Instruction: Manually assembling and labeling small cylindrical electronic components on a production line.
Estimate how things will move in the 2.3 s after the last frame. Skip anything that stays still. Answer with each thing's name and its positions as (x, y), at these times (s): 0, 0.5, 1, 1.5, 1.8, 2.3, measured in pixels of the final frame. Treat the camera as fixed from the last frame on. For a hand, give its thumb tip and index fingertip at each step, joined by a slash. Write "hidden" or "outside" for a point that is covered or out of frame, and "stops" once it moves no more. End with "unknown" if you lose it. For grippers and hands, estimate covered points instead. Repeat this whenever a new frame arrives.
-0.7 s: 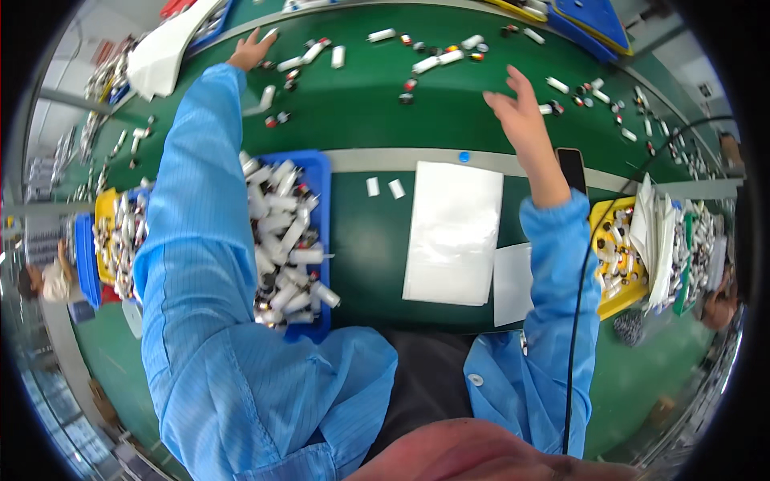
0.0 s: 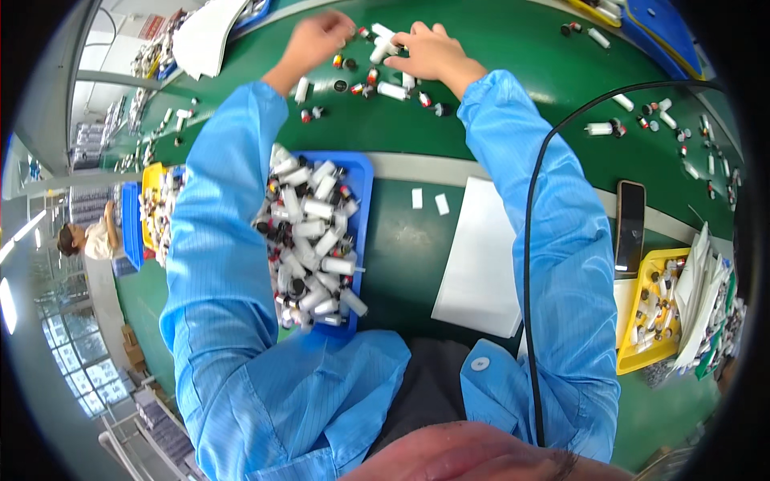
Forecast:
bunch of small white cylindrical components: (383, 51) (360, 59) (326, 89) (326, 71) (335, 67) (221, 175)
left hand: (351, 35)/(350, 30) (369, 44)/(354, 33) (312, 101)/(305, 77) (326, 96)/(315, 34) (337, 93)/(349, 57) (258, 82)/(269, 35)
right hand: (395, 61)/(400, 45) (383, 72)/(389, 40) (366, 118)/(343, 61) (349, 85)/(346, 36) (338, 78)/(346, 40) (237, 57)/(237, 14)

